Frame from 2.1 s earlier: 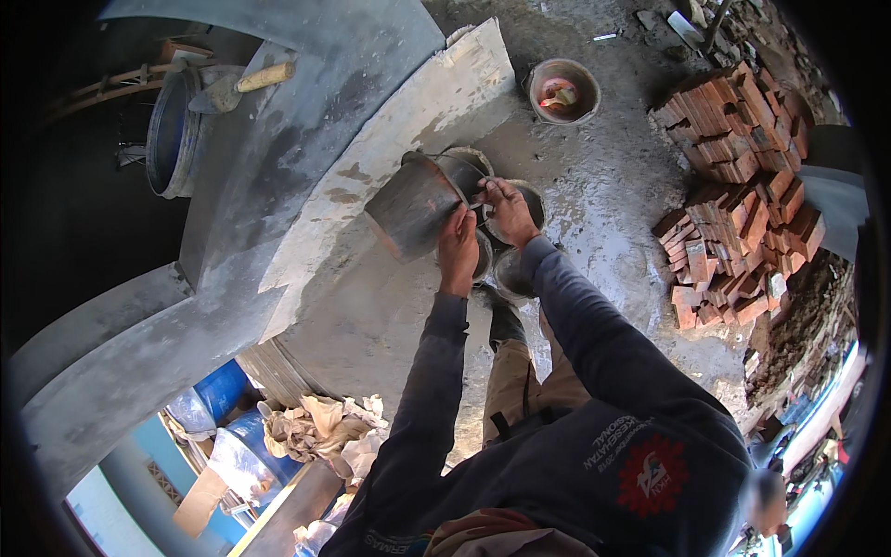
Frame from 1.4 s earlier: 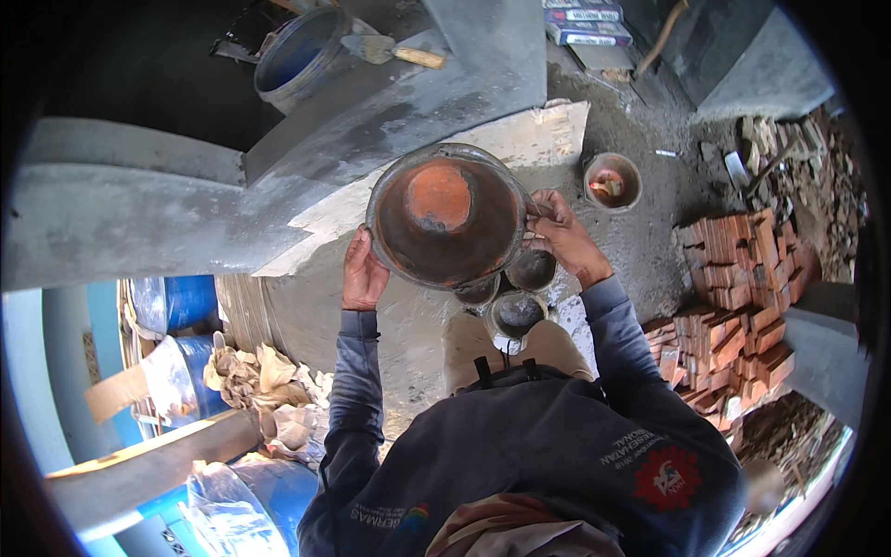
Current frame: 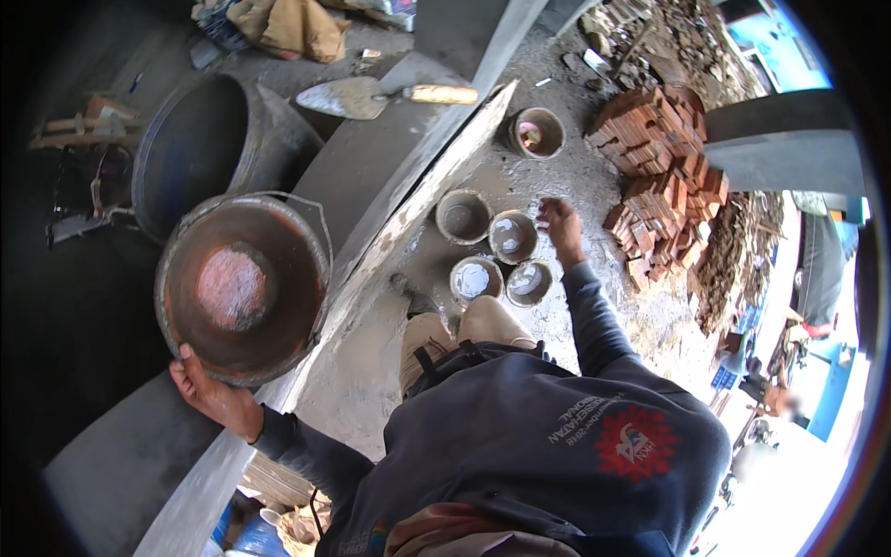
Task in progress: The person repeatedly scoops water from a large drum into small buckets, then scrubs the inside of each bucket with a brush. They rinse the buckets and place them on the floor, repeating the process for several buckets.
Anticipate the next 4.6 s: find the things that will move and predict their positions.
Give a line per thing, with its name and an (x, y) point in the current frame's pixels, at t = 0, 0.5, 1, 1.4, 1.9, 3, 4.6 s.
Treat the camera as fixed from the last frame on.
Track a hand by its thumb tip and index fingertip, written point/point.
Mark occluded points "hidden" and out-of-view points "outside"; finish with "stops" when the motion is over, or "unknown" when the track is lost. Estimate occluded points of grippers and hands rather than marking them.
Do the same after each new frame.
bucket with orange bottom and wire handle: (242, 288) (116, 189) (211, 164) hidden hidden (125, 181) (533, 262)
left hand: (181, 351)/(194, 357) (77, 239)/(92, 251) (238, 157)/(234, 153) (290, 145)/(291, 142) (302, 120)/(302, 119) (151, 218)/(130, 218) (543, 291)/(533, 294)
right hand: (545, 204)/(538, 200) (484, 265)/(480, 264) (522, 272)/(519, 272) (509, 318)/(510, 321) (508, 297)/(507, 300) (540, 298)/(538, 298) (533, 141)/(526, 140)

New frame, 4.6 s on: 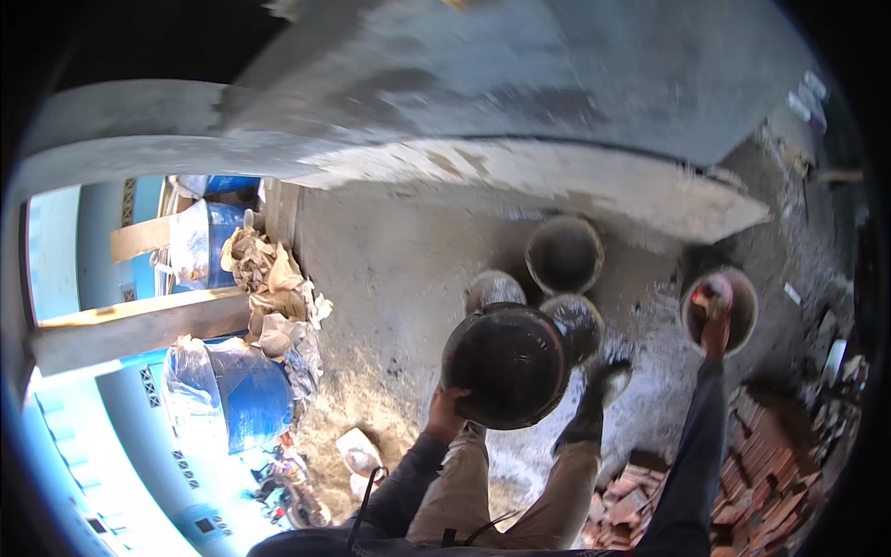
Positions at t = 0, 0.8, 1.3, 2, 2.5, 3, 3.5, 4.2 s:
bucket with orange bottom and wire handle: (505, 366) (585, 383) (581, 422) (494, 496) (567, 465) (773, 459) hidden hidden
brush with red-tipped handle: (707, 294) (652, 388) (533, 509) (413, 554) (544, 507) hidden hidden hidden
left hand: (462, 390)/(459, 377) (541, 409)/(541, 384) (521, 448)/(521, 419) (453, 496)/(451, 467) (499, 474)/(503, 444) (729, 483)/(749, 434) (813, 423)/(836, 402) unknown
right hand: (711, 310)/(709, 299) (566, 422)/(557, 408) (539, 436)/(541, 420) (458, 516)/(449, 506) (566, 458)/(569, 443) (768, 514)/(770, 498) unknown

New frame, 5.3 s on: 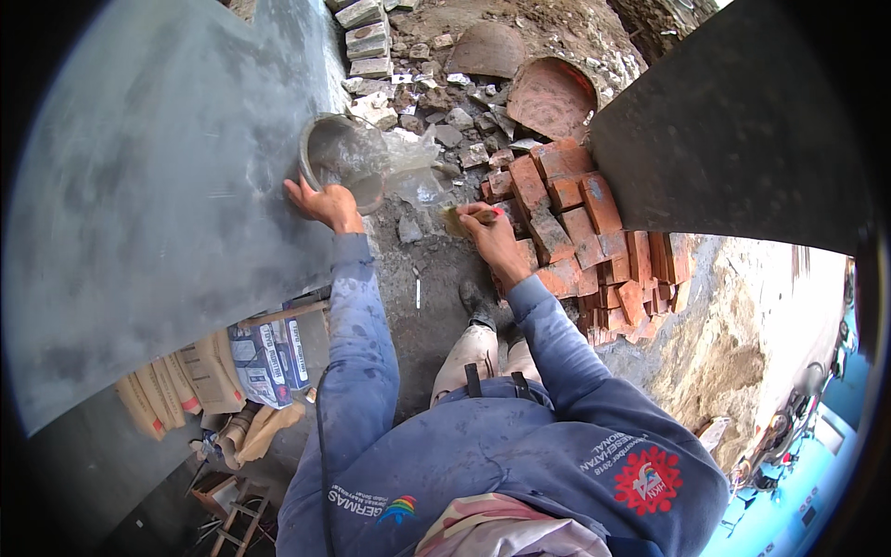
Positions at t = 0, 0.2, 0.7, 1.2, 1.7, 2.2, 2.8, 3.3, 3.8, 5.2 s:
bucket with orange bottom and wire handle: (344, 162) (331, 144) (309, 115) (319, 122) (352, 222) (473, 380) (466, 486) (502, 546) outside outside
brush with red-tipped handle: (469, 219) (487, 230) (493, 249) (514, 261) (542, 296) (468, 428) (472, 516) outside outside outside
left hand: (322, 189)/(306, 166) (312, 165)/(296, 138) (329, 142)/(339, 107) (297, 167)/(268, 133) (350, 331)/(312, 311) (489, 476)/(461, 472) (500, 543)/(469, 552) outside outside outside
right hand: (462, 216)/(459, 212) (484, 228)/(481, 223) (491, 247)/(488, 244) (509, 255)/(508, 251) (558, 301)/(544, 279) (463, 436)/(454, 431) (470, 522)/(460, 518) outside outside outside

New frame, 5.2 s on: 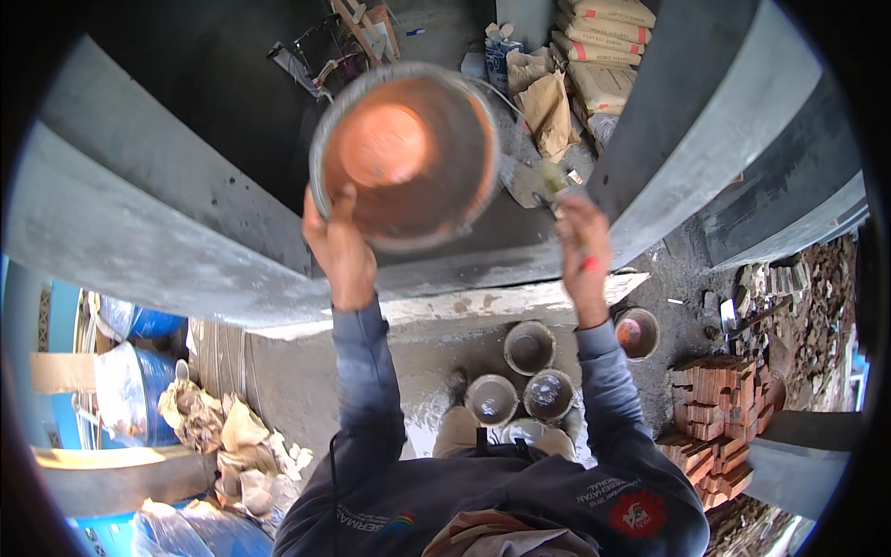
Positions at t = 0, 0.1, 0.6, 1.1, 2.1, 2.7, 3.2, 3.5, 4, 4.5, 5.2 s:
bucket with orange bottom and wire handle: (404, 156) (369, 104) (398, 113) (394, 104) (374, 61) (621, 401) (637, 350) stops
brush with red-tipped handle: (568, 212) (481, 215) (461, 218) (451, 216) (476, 298) (578, 499) (563, 515) (553, 491) (534, 424) (527, 467) (552, 459)
grey cement-coated bucket with wire handle: (526, 433) (526, 433) (526, 433) (526, 433) (526, 433) (526, 433) (526, 433) (526, 433) (505, 444) (520, 440) (521, 442)
left hand: (353, 186)/(339, 163) (339, 123)/(327, 98) (414, 135)/(427, 122) (428, 162)/(444, 159) (324, 84)/(305, 52) (573, 386)/(564, 366) (620, 326)/(615, 321) (538, 397)/(532, 400) (483, 440)/(478, 442) (501, 445)/(497, 454) (526, 459)/(520, 462)
right hand: (557, 224)/(558, 213) (477, 232)/(475, 217) (454, 243)/(449, 225) (442, 248)/(444, 237) (469, 317)/(470, 306) (578, 497)/(580, 494) (565, 515)/(562, 513) (556, 491)/(554, 491) (532, 429)/(534, 426) (537, 465)/(531, 465) (554, 457)/(553, 456)

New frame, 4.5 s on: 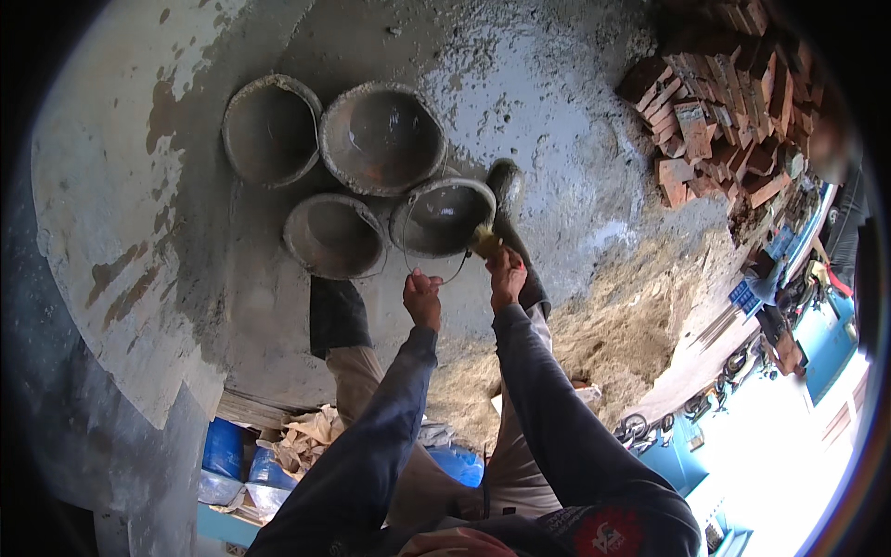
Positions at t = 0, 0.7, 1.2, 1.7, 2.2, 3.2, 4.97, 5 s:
brush with red-tipped handle: (491, 248) (511, 217) (489, 214) (430, 217) (467, 223) (538, 273) hidden hidden
grey cement-coated bucket with wire handle: (443, 219) (440, 231) (441, 228) (449, 227) (448, 229) (440, 281) (234, 392) (222, 403)
left hand: (417, 269)/(428, 281) (465, 267)/(465, 274) (477, 279)/(467, 285) (478, 292)/(478, 276) (474, 292)/(466, 296) (495, 327)/(493, 345) (216, 442)/(227, 404) (220, 456)/(228, 419)
right hand: (502, 234)/(495, 236) (512, 214)/(511, 208) (481, 214)/(484, 207) (428, 230)/(424, 215) (462, 245)/(456, 223) (550, 270)/(529, 255) unknown

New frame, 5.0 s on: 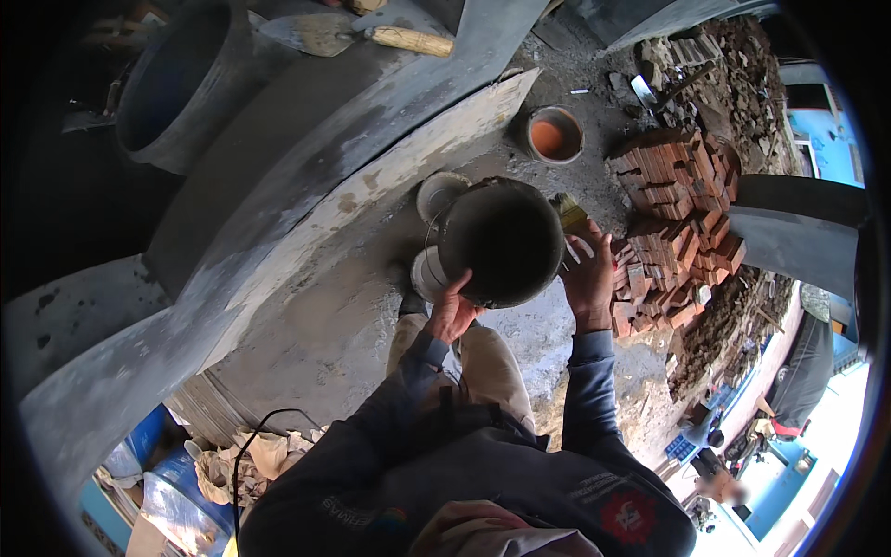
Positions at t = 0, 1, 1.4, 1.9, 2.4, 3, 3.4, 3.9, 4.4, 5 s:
brush with red-tipped handle: (576, 223) (498, 169) (520, 173) (546, 176) (574, 185) (579, 216) (603, 240) (595, 250) (530, 208) (521, 220)
grey cement-coated bucket with wire handle: (500, 242) (498, 186) (497, 188) (498, 178) (476, 173) (479, 206) (495, 239) (510, 215) (536, 218) (540, 227)
left hand: (463, 267)/(469, 260) (452, 230)/(435, 197) (457, 226)/(439, 191) (452, 227)/(429, 184) (425, 225)/(407, 186) (434, 243)/(424, 214) (456, 256)/(450, 234) (469, 244)/(458, 216) (488, 256)/(477, 232) (494, 244)/(483, 223)
right hand: (612, 235)/(586, 222) (505, 187)/(490, 168) (522, 204)/(511, 183) (540, 209)/(533, 184) (575, 214)/(564, 184) (583, 227)/(578, 208) (597, 241)/(596, 230) (596, 267)/(598, 255) (533, 206)/(524, 192) (535, 212)/(522, 216)

